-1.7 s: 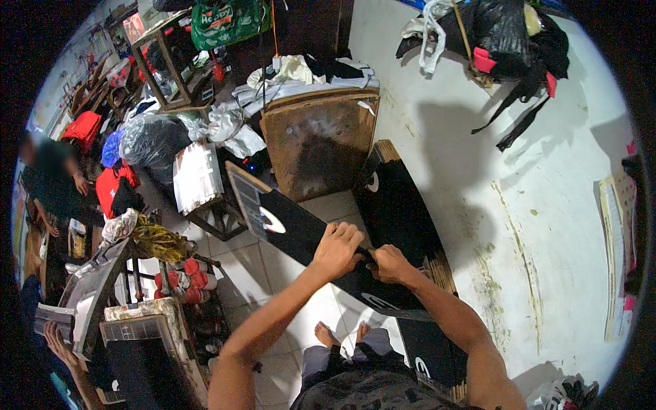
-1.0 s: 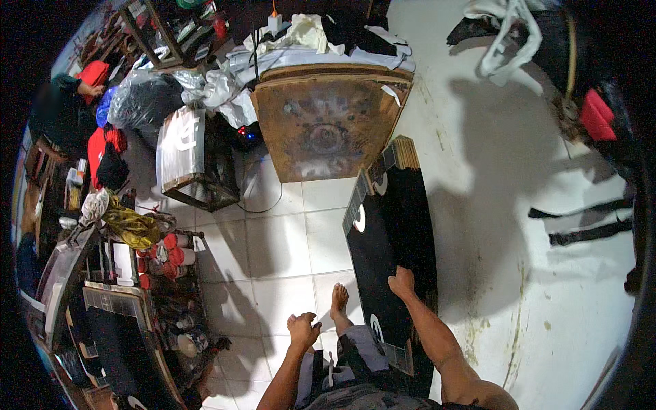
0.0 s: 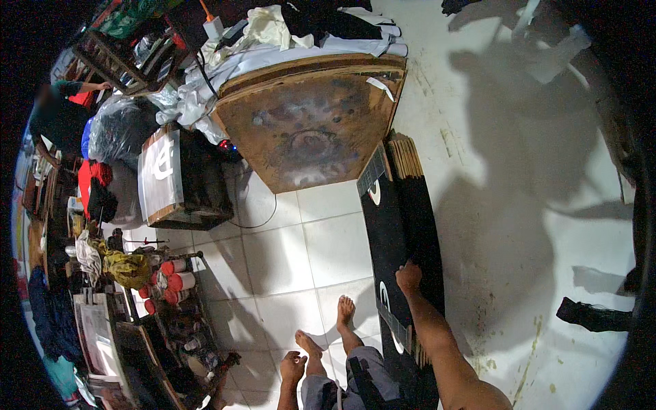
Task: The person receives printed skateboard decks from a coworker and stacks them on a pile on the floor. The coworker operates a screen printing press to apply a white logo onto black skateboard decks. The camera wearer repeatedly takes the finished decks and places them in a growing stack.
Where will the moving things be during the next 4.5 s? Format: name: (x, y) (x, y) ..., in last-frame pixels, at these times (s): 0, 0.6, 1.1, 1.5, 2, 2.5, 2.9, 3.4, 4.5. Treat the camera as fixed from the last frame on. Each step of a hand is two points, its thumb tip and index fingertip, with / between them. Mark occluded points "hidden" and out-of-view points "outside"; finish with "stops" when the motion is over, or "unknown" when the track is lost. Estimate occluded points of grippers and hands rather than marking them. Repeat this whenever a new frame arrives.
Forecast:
left hand: (306, 358)/(299, 355) (303, 363)/(294, 359) (293, 367)/(287, 362) (269, 365)/(270, 363) (265, 398)/(267, 398) outside outside outside outside
right hand: (400, 270)/(407, 265) (399, 273)/(406, 267) (393, 291)/(405, 282) (364, 376)/(375, 369) (369, 388)/(372, 385) (376, 380)/(382, 377) (376, 375)/(377, 371) (327, 385)/(329, 383) (297, 400)/(299, 399)

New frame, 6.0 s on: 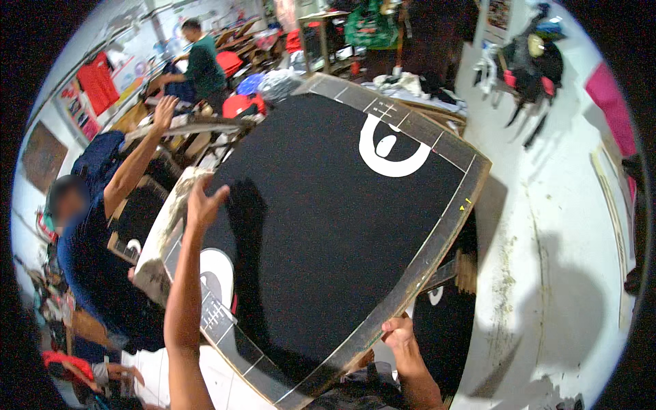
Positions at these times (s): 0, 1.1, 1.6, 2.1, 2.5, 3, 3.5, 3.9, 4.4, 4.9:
black board with white logos: (328, 241) (363, 320) (380, 322) (411, 343) (423, 343) (427, 341) stops
left hand: (225, 188)/(210, 176) (375, 332)/(371, 312) (355, 316)/(360, 303) (308, 361)/(304, 354) (303, 365)/(299, 359) (307, 367)/(302, 361) (298, 369)/(293, 363) (299, 364)/(293, 359) (302, 361)/(297, 355) (274, 337)/(272, 334)
right hand: (386, 325)/(384, 307) (380, 349)/(393, 334) (380, 335)/(383, 331) (409, 353)/(414, 351) (420, 360)/(423, 361) (427, 357)/(428, 358) (431, 357)/(432, 358) (432, 357)/(435, 356) (412, 365)/(418, 362) (367, 393)/(374, 392)

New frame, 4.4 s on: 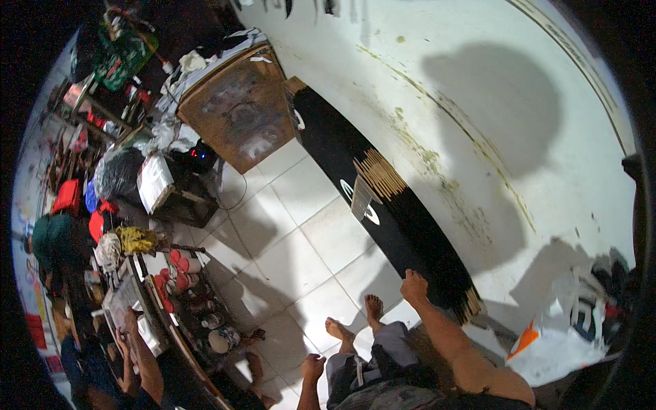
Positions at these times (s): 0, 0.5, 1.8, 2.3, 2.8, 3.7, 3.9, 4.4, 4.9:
black board with white logos: (174, 379) (174, 379) (174, 379) (174, 379) (174, 379) (174, 379) (174, 379) (156, 377) (174, 339)
left hand: (325, 359)/(317, 358) (290, 360)/(287, 358) (322, 343)/(323, 346) (329, 349)/(332, 351) (320, 351)/(324, 353) outside outside outside (170, 408)/outside
right hand: (407, 281)/(410, 273) (397, 333)/(401, 327) (373, 233)/(375, 232) (364, 261)/(369, 261) (345, 257)/(348, 257) (275, 324)/(274, 324) (226, 363)/(227, 361) (182, 359)/(181, 357) (241, 336)/(234, 325)

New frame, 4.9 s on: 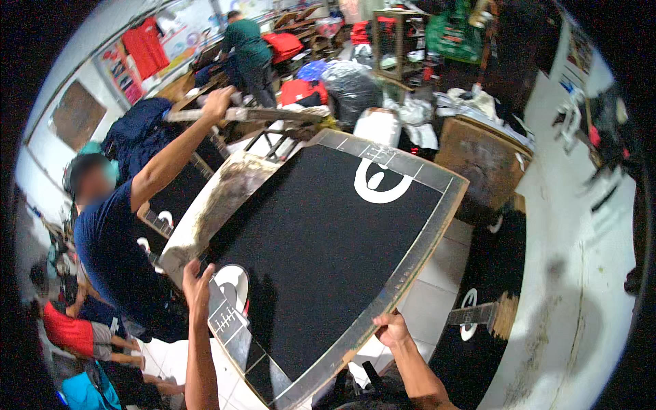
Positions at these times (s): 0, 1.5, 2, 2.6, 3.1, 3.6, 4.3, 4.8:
black board with white logos: (323, 256) (452, 236) (480, 278) (490, 266) (493, 259) (493, 258) (491, 263) (491, 263)
left hand: (211, 269)/(196, 261) (482, 242)/(485, 228) (422, 291)/(420, 286) (429, 291)/(421, 290) (425, 297)/(416, 298) (421, 299)/(412, 298) (389, 299)/(382, 296) (386, 289)/(379, 287)
right hand: (379, 321)/(381, 308) (478, 261)/(482, 257) (491, 275)/(492, 274) (501, 269)/(504, 269) (503, 260)/(505, 261) (504, 257)/(508, 256) (489, 327)/(494, 322) (492, 324)/(496, 321)

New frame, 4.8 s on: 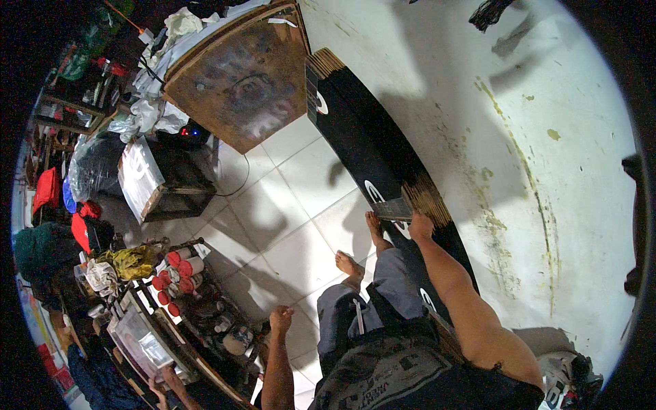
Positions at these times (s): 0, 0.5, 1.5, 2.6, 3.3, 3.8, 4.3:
black board with white logos: (201, 385) (201, 385) (201, 385) (201, 385) (203, 369) (247, 331) (261, 296)
left hand: (293, 311)/(287, 310) (297, 320)/(293, 320) (336, 373)/(338, 373) outside outside outside outside
right hand: (415, 222)/(416, 213) (400, 249)/(408, 237) (397, 301)/(400, 294) (276, 381)/(276, 378) (231, 392)/(227, 386) (367, 381)/(359, 375) (375, 381)/(366, 374)

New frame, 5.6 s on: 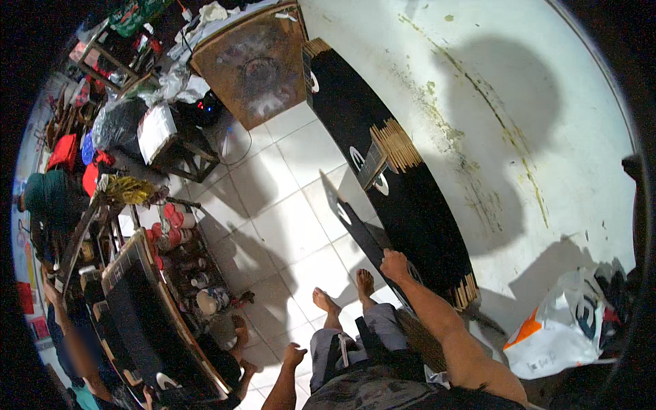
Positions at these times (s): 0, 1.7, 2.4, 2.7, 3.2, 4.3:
black board with white logos: (374, 246) (406, 225) (402, 230) stops
left hand: (308, 350)/(298, 345) (319, 339)/(311, 338) (312, 339)/(306, 339) (309, 333)/(305, 332) (279, 335)/(281, 335) (309, 321)/(313, 326)
right hand: (385, 260)/(388, 256) (424, 232)/(427, 227) (425, 229)/(427, 222) (417, 258)/(421, 250) (384, 285)/(389, 282) (334, 207)/(335, 207)

